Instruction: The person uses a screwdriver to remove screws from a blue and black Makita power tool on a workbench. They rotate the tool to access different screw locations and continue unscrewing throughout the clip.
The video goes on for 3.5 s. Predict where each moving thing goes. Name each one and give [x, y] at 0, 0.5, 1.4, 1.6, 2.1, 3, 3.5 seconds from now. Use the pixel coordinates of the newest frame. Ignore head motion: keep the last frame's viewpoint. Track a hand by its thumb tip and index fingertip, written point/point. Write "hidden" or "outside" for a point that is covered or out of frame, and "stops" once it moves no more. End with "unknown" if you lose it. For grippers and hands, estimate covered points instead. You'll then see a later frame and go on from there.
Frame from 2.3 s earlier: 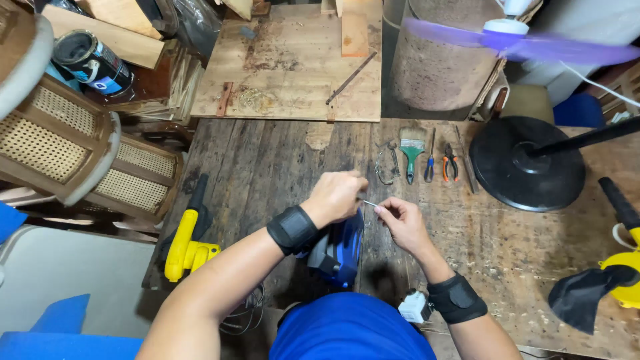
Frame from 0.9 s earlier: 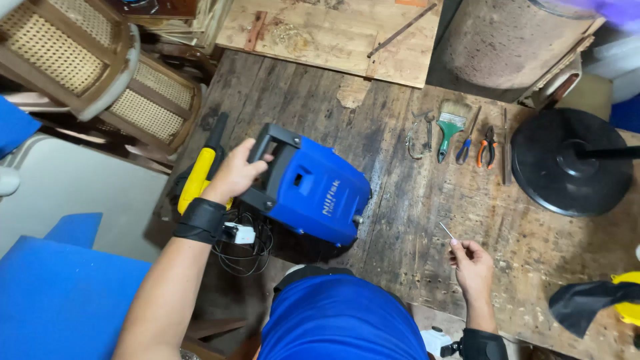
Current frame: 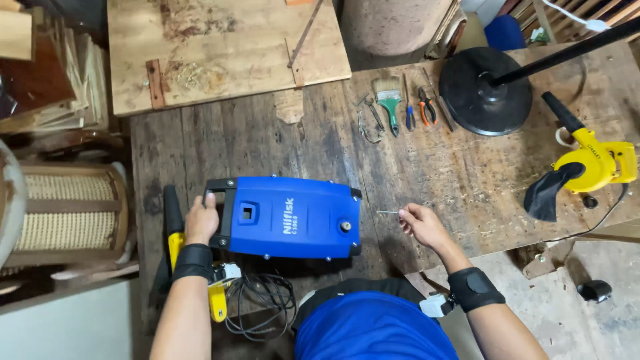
blue and black Nilfisk pressure washer: [288, 217] [301, 208] [382, 202] [385, 203] [409, 191] [418, 182] [430, 195]
thin metal hex key: [389, 212] [369, 205] [429, 176] [429, 174] [462, 172] [470, 168] [482, 203]
left hand: [209, 192]/[200, 194] [232, 185]/[226, 187] [327, 204]/[297, 203] [327, 193]/[302, 204] [327, 209]/[322, 211] [330, 199]/[331, 200] [348, 217]/[348, 213]
right hand: [401, 211]/[401, 219] [382, 204]/[377, 210] [440, 176]/[439, 183] [440, 180]/[440, 186] [477, 178]/[474, 185] [482, 172]/[479, 180] [497, 206]/[494, 209]

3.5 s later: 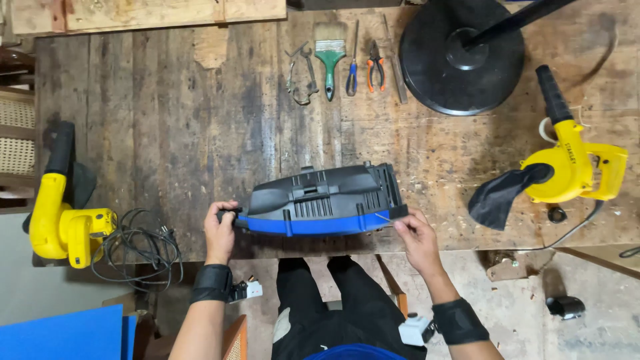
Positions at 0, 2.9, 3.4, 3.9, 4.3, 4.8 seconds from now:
blue and black Nilfisk pressure washer: [320, 203] [305, 227] stops
thin metal hex key: [384, 218] hidden hidden hidden [408, 300] [412, 279]
wooden chair: [236, 338] [270, 336] [258, 336] [386, 282] stops
left hand: [231, 213]/[232, 209] outside outside/[260, 357] [235, 343]/[225, 330] [301, 325]/[293, 321] [317, 301]/[313, 290]

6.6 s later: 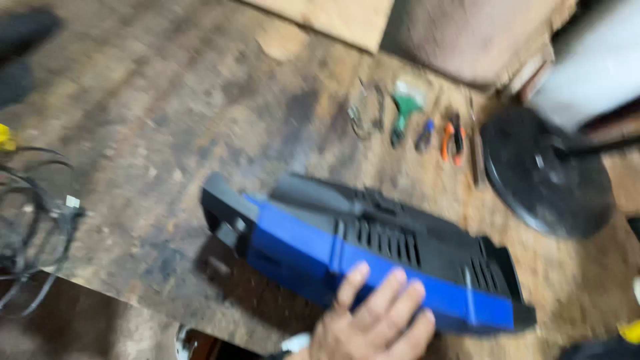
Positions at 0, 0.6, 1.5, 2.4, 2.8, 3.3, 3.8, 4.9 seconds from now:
blue and black Nilfisk pressure washer: [370, 258] [341, 272] [368, 257] [369, 319] [380, 317] [390, 349] [390, 349] outside
thin metal hex key: hidden [489, 324] [538, 308] [511, 328] [514, 318] [522, 283] [525, 298] [485, 313]
left hand: [410, 330]/[424, 317] [394, 332]/[407, 296] [411, 314]/[425, 276] [446, 297]/[479, 271] [454, 285]/[470, 262] [404, 284]/[414, 221] [437, 294]/[460, 248] [464, 293]/[502, 262]
right hand: [553, 316]/[547, 307] [512, 347]/[512, 347] [568, 337]/[568, 331] [516, 341]/[542, 348] [535, 330]/[553, 325] [550, 299]/[550, 291] [533, 312]/[552, 310] [500, 330]/[509, 323]

